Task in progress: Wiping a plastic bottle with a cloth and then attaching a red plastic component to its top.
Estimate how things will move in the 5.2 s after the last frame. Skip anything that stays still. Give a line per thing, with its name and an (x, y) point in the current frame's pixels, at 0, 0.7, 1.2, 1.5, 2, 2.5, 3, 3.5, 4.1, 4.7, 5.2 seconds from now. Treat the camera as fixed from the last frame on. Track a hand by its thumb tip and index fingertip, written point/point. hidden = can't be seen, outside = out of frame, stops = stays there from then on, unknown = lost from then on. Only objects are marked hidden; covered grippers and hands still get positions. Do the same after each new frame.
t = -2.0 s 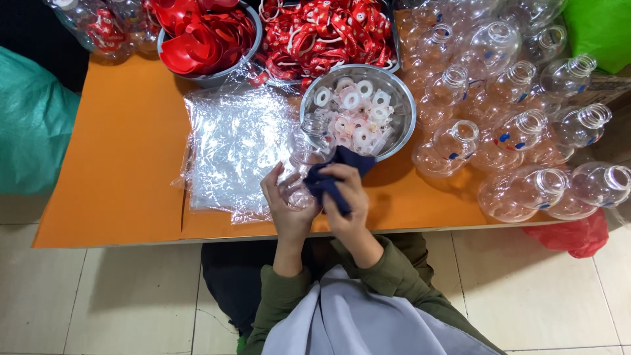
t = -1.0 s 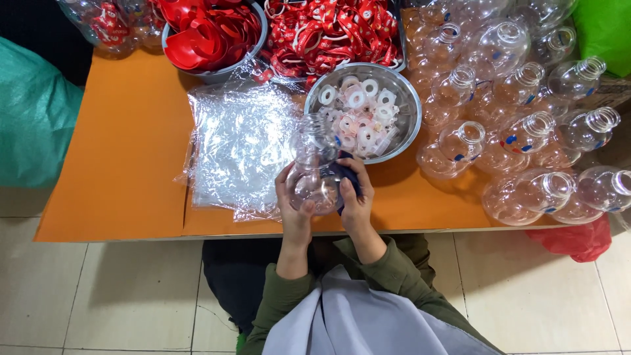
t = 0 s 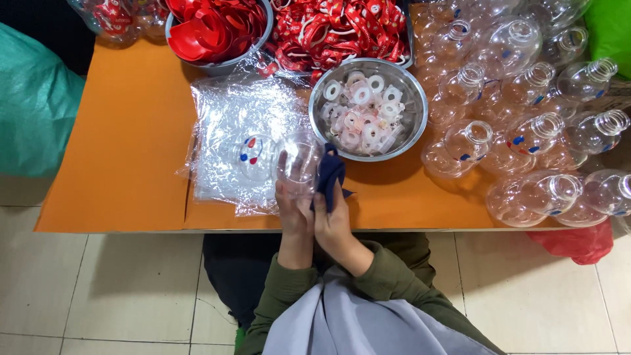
clear snowman-shaped plastic bottle: (281, 163) (301, 159) (316, 181) (321, 168) (307, 190) (330, 203) (290, 168) (325, 174) (322, 171) (328, 166) (328, 166)
navy blue cloth: (330, 177) (334, 169) (346, 166) (363, 165) (331, 185) (350, 175) (367, 175) (379, 179) (368, 181) (372, 185) (374, 184)
left hand: (276, 183)/(284, 152) (320, 188)/(308, 164) (279, 208)/(319, 166) (310, 183)/(314, 162) (294, 207)/(309, 169) (312, 216)/(328, 182) (293, 175)/(280, 158) (350, 187)/(305, 162) (338, 184)/(297, 155) (312, 186)/(299, 166) (244, 97)/(238, 94)
right hand: (317, 197)/(324, 170) (332, 198)/(313, 176) (362, 171)/(353, 156) (366, 175)/(364, 157) (342, 196)/(324, 183) (369, 176)/(346, 155) (380, 181)/(395, 172) (357, 178)/(365, 172) (365, 178)/(370, 172) (364, 187)/(369, 168) (302, 104)/(301, 92)

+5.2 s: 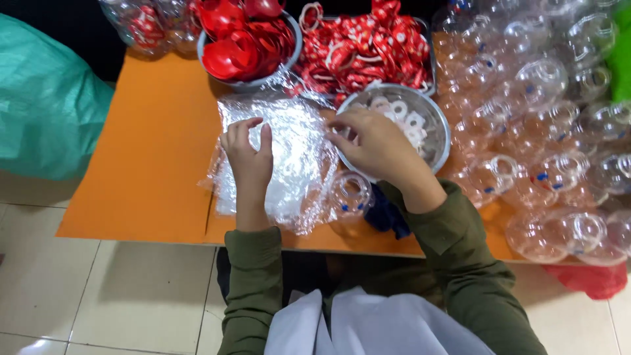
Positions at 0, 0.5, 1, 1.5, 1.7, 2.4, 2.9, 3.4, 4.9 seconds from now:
navy blue cloth: (386, 215) (386, 215) (386, 215) (386, 215) (386, 215) (386, 215) (386, 215) (385, 213) (373, 215)
red plastic vest-shaped clip: hidden hidden (255, 46) (258, 50) (274, 52) (307, 164) (296, 190) (297, 195) (361, 235)
left hand: (269, 126)/(263, 123) (263, 91)/(240, 73) (270, 98)/(248, 74) (266, 92)/(244, 73) (254, 87)/(245, 76) (252, 134)/(303, 136) (259, 170)/(284, 162) (261, 180)/(284, 170) (344, 261)/(355, 201)
right hand: (329, 141)/(328, 128) (279, 100)/(274, 89) (263, 81)/(253, 72) (270, 56)/(267, 41) (285, 50)/(287, 30) (320, 135)/(306, 118) (389, 196)/(392, 184) (378, 220)/(386, 195) (355, 231)/(354, 222)

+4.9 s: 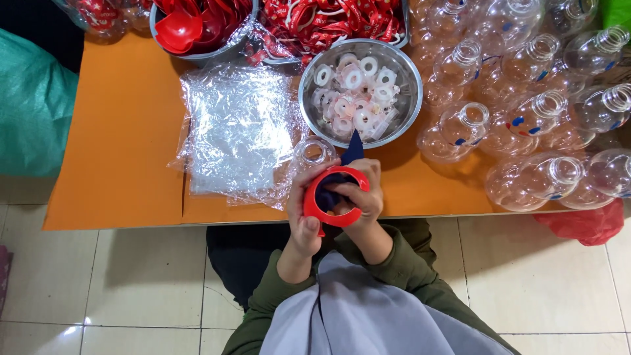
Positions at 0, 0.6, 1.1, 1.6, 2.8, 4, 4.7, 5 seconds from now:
navy blue cloth: (342, 177) (348, 173) (358, 173) (343, 184) (321, 194) (316, 185) (307, 217) (330, 194)
red plastic vest-shaped clip: (328, 198) (331, 192) (329, 194) (327, 187) (300, 181) (288, 182) (285, 180) (293, 191)
left hand: (310, 225)/(323, 166) (311, 216)/(322, 164) (304, 216)/(325, 167) (295, 208)/(322, 165) (262, 196)/(297, 164) (253, 190)/(280, 154) (251, 203)/(261, 192) (259, 200)/(284, 167)
right hand: (325, 196)/(325, 187) (336, 183)/(340, 174) (346, 182)/(357, 179) (321, 200)/(318, 205) (312, 218)/(294, 218) (307, 206)/(289, 187) (302, 250)/(279, 229) (306, 227)/(289, 195)

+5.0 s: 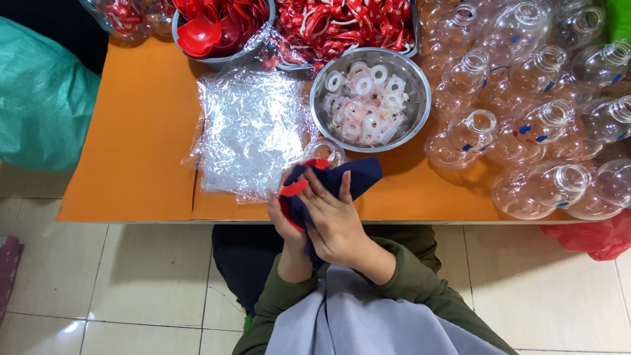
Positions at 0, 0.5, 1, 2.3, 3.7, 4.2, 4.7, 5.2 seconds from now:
navy blue cloth: (333, 189) (316, 208) (322, 198) (324, 189) (362, 190) (338, 186) (357, 198) (373, 198)
red plastic vest-shaped clip: (298, 187) (290, 184) (295, 186) (317, 191) (279, 179) (300, 184) (319, 209) (309, 204)
left hand: (265, 194)/(290, 164) (265, 202)/(281, 171) (257, 195)/(292, 164) (283, 196)/(307, 166) (275, 196)/(236, 160) (299, 197)/(275, 178) (302, 213)/(289, 201) (279, 199)/(265, 192)
right hand: (308, 221)/(293, 189) (308, 237)/(285, 212) (312, 224)/(292, 194) (319, 200)/(312, 202) (360, 203)/(368, 196) (335, 199)/(331, 185) (353, 202)/(352, 192) (368, 200)/(380, 176)

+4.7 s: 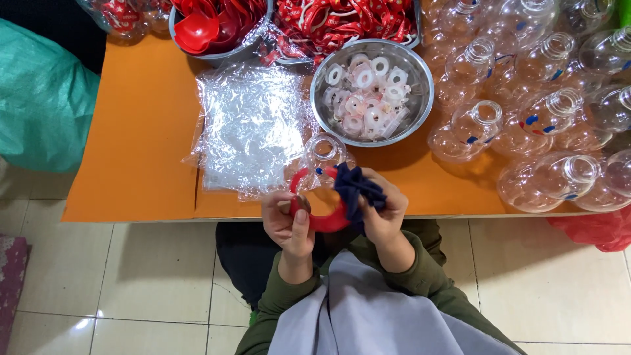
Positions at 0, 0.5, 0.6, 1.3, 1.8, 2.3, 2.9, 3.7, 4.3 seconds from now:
navy blue cloth: (357, 193) (373, 194) (358, 197) (385, 185) (367, 189) (353, 192) (349, 196) (376, 187) (388, 176)
red plastic vest-shaped clip: (318, 205) (309, 201) (318, 206) (324, 186) (340, 177) (358, 169) (343, 165) (333, 181) (267, 166)
left hand: (302, 210)/(288, 198) (279, 196)/(265, 189) (295, 202)/(295, 196) (311, 189)/(284, 154) (327, 207)/(346, 180) (318, 224)/(354, 198) (294, 214)/(332, 171) (291, 188)/(307, 188) (230, 182)/(240, 173)
right hand: (353, 198)/(352, 187) (368, 196)/(380, 171) (339, 206)/(351, 160) (380, 177)/(387, 159) (358, 187)/(364, 152) (333, 186)/(332, 162) (331, 197)/(340, 176) (372, 187)/(379, 152) (383, 176)/(392, 163)

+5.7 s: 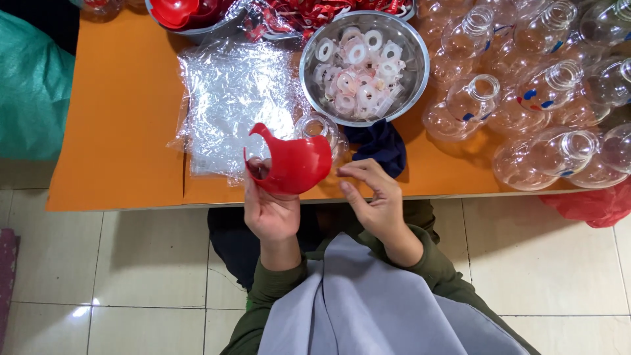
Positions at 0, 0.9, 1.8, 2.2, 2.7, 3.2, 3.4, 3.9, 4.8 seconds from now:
clear snowman-shaped plastic bottle: (318, 135) (318, 135) (307, 148) (306, 149) (310, 143) stops
red plastic vest-shaped clip: (292, 163) (332, 180) (383, 162) (371, 158) (354, 175) (331, 198) (321, 189) (322, 185) (317, 179)
left hand: (248, 180)/(255, 163) (304, 192)/(312, 177) (323, 163)/(291, 127) (324, 167)/(295, 121) (289, 177)/(269, 146) (316, 191)/(319, 211) (304, 179)/(317, 186) (310, 171)/(313, 179) (305, 165)/(311, 177)
right hand: (339, 183)/(339, 171) (354, 196)/(355, 152) (410, 146)/(403, 150) (392, 147)/(393, 154) (369, 165)/(375, 168) (336, 180)/(343, 190) (327, 173)/(334, 178) (330, 163)/(333, 169) (324, 159)/(333, 167)

